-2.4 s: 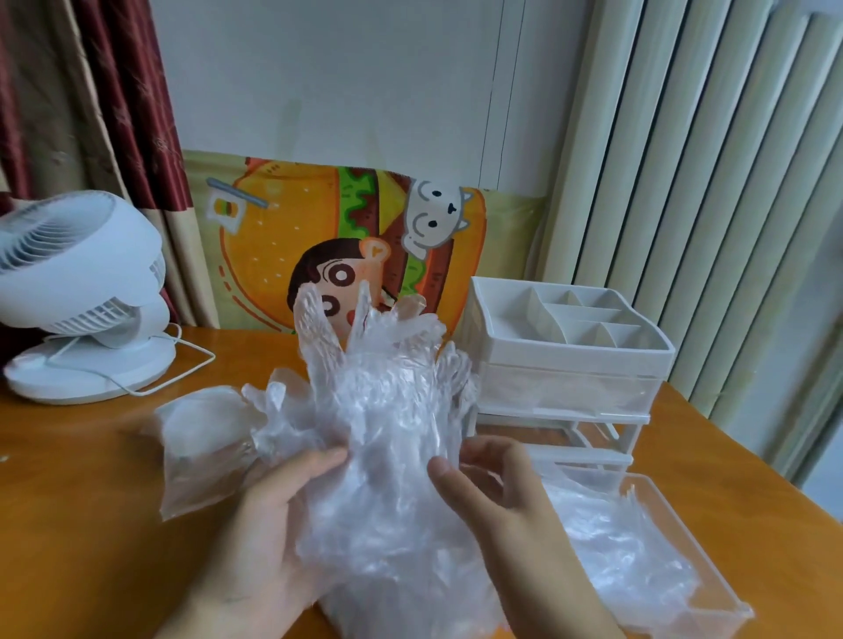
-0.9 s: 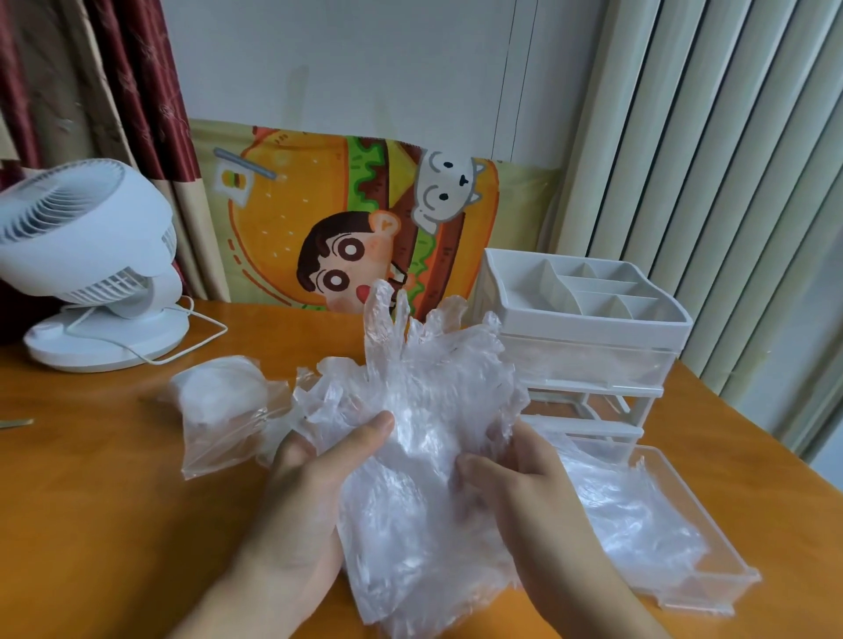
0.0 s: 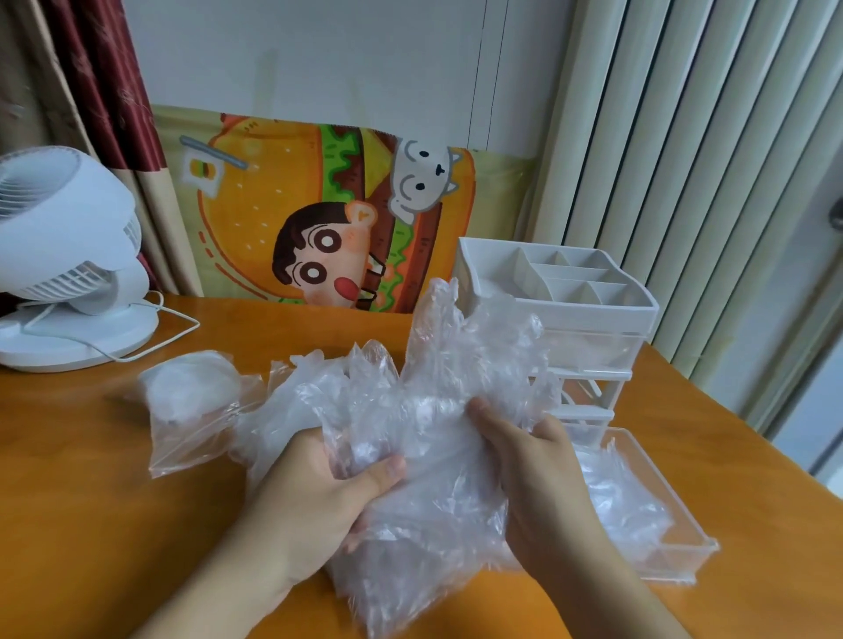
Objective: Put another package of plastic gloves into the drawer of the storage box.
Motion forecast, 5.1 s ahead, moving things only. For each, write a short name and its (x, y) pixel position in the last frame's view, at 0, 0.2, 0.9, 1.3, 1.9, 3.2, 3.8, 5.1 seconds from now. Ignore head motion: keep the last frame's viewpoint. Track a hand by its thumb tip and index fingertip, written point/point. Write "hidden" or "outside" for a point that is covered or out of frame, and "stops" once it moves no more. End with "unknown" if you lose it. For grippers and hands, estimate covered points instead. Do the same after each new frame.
bunch of clear plastic gloves: (435, 441) (431, 436) (375, 405) (425, 397) (632, 476) (639, 475) (622, 476) (533, 486)
left hand: (410, 454)/(375, 486) (428, 455)/(389, 454) (352, 404)/(347, 378) (374, 421)/(373, 419) (605, 433)/(624, 417) (601, 528)/(562, 450) (540, 493)/(511, 441) (399, 483)/(398, 497)
right hand: (473, 401)/(471, 396) (474, 400)/(464, 396) (411, 460)/(404, 467) (457, 417)/(449, 419) (626, 460)/(644, 470) (572, 493)/(545, 435) (579, 509)/(579, 447) (558, 416)/(524, 418)

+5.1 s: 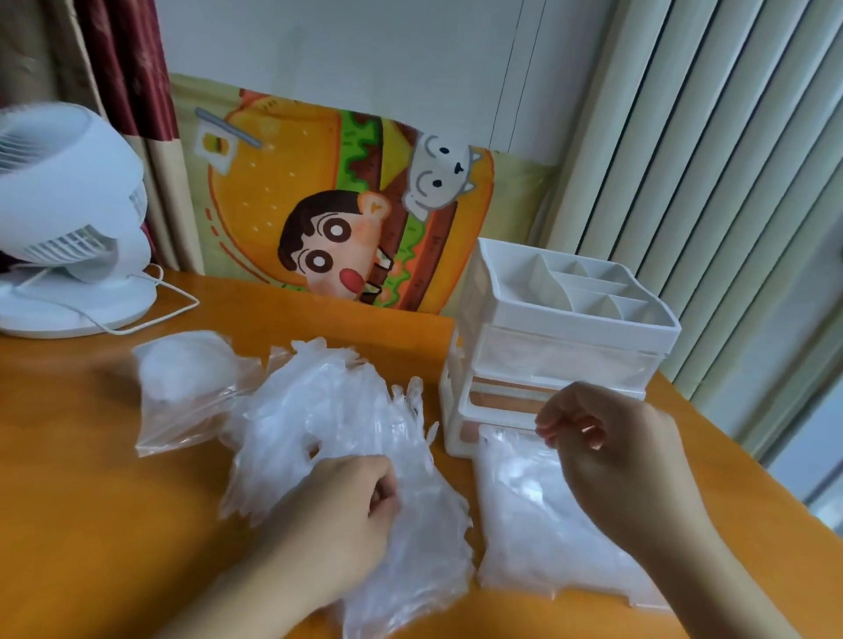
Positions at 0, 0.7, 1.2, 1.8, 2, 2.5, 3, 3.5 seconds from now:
bunch of clear plastic gloves: (402, 507) (402, 507) (402, 507) (402, 507) (402, 507) (369, 496) (387, 435) (378, 414)
left hand: (399, 489)/(398, 504) (383, 529)/(422, 536) (317, 439)/(353, 435) (272, 365)/(292, 394) (271, 366)/(287, 396) (307, 380)/(318, 420) (438, 440)/(428, 473) (355, 376)/(372, 422)
right hand: (573, 433)/(540, 433) (408, 514)/(404, 479) (393, 525)/(388, 528) (388, 574)/(361, 528) (276, 605)/(348, 568) (406, 475)/(411, 500) (406, 482)/(386, 465) (406, 468)/(420, 440)

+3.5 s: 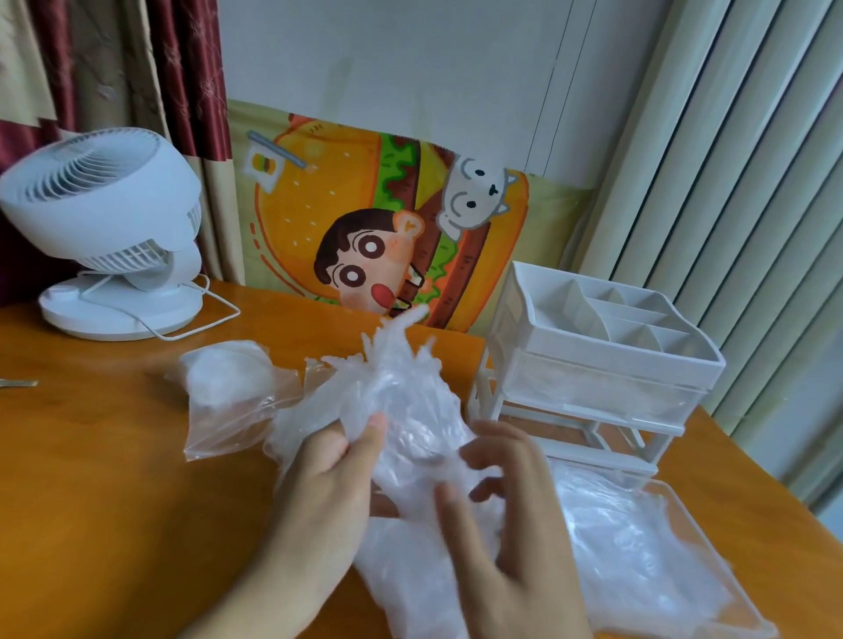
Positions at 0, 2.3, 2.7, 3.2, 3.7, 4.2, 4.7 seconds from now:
bunch of clear plastic gloves: (411, 435) (572, 416) (646, 548) (655, 548) (633, 540) (617, 538) (600, 550)
left hand: (392, 397)/(406, 442) (497, 497)/(495, 503) (697, 532)/(720, 541) (690, 602)/(591, 473) (616, 567)/(610, 520) (591, 572)/(582, 472) (566, 570)/(558, 495)
right hand: (440, 492)/(453, 465) (651, 431)/(644, 430) (690, 530)/(697, 540) (712, 538)/(720, 544) (653, 530)/(631, 486) (632, 587)/(595, 479) (590, 591)/(558, 478)

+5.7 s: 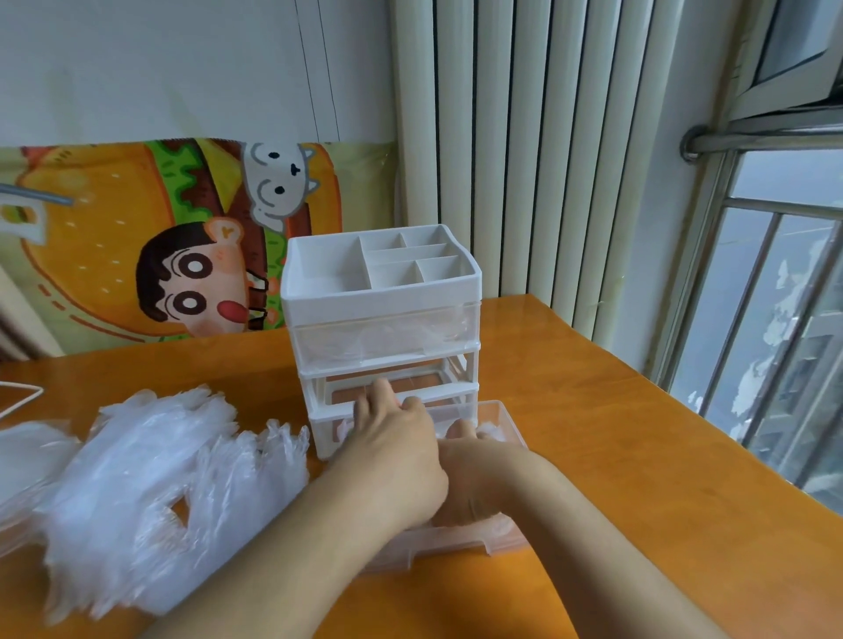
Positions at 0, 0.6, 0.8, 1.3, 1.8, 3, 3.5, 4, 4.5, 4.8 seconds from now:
bunch of clear plastic gloves: (435, 507) (437, 464) (401, 477) stops
bunch of clear plastic gloves: (244, 501) (244, 501) (244, 501) (244, 501) (212, 541) (238, 529) (235, 525) (227, 528) (190, 531) (201, 517)
left hand: (425, 444)/(415, 419) (404, 482)/(372, 412) (373, 453)/(393, 400) (126, 479)/(145, 478) (32, 458)/(55, 467) (158, 534)/(156, 513) (182, 536)/(194, 534) (180, 525)/(211, 496) (167, 496)/(193, 516) (159, 483)/(177, 477)
right hand: (423, 518)/(401, 445) (446, 490)/(418, 419) (466, 448)/(438, 401) (336, 440)/(315, 433) (195, 535)/(200, 560) (249, 511)/(241, 542) (225, 523)/(224, 547) (208, 536)/(206, 542) (120, 585)/(108, 484) (38, 599)/(108, 444)

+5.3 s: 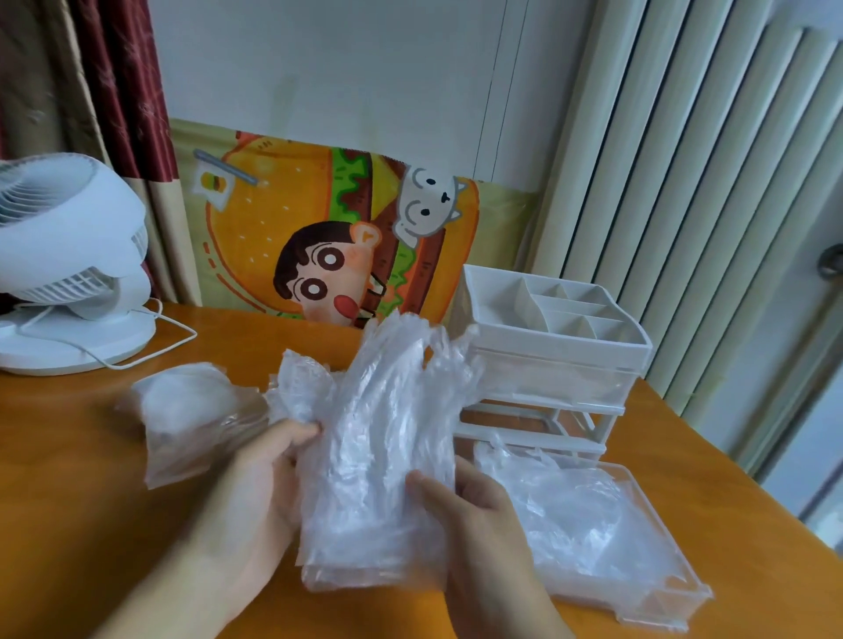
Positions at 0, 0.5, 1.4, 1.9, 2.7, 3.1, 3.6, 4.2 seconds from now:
bunch of clear plastic gloves: (382, 461) (373, 446) (501, 424) (598, 509) (571, 516) (555, 521) (502, 530) (498, 541)
clear plastic drawer: (586, 538) (586, 538) (586, 538) (586, 538) (597, 544) (574, 547) (521, 554) (522, 550)
left hand: (284, 444)/(291, 437) (363, 459)/(363, 443) (408, 486)/(396, 446) (604, 518)/(574, 470) (590, 556)/(553, 503) (542, 567)/(513, 471) (474, 562)/(496, 458) (479, 538)/(446, 460)
right hand: (409, 489)/(390, 464) (401, 487)/(400, 477) (565, 432)/(561, 425) (652, 500)/(663, 511) (595, 514)/(583, 483) (579, 575)/(556, 478) (520, 577)/(495, 479) (518, 576)/(465, 469)

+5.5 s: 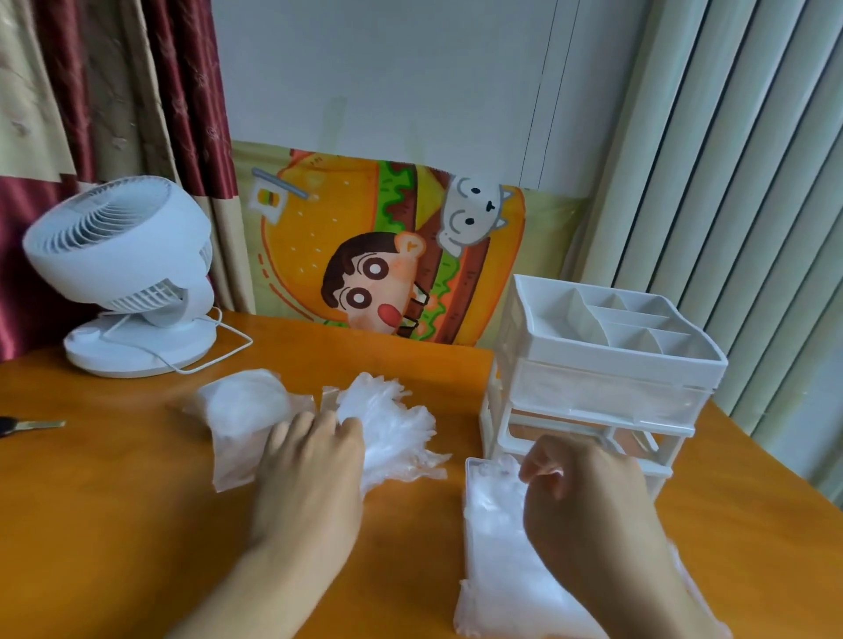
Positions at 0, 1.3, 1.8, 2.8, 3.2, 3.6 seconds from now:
bunch of clear plastic gloves: (369, 432) (393, 407) (472, 452) (443, 490) (464, 490) (483, 504)
left hand: (366, 463)/(366, 425) (326, 382)/(337, 390) (436, 446)/(430, 429) (431, 463)/(435, 462) (458, 514)/(441, 496) (465, 548)/(462, 505)
right hand: (557, 481)/(518, 479) (376, 517)/(386, 478) (501, 461)/(491, 442) (485, 496)/(477, 477) (514, 498)/(505, 487) (511, 467)/(511, 478)

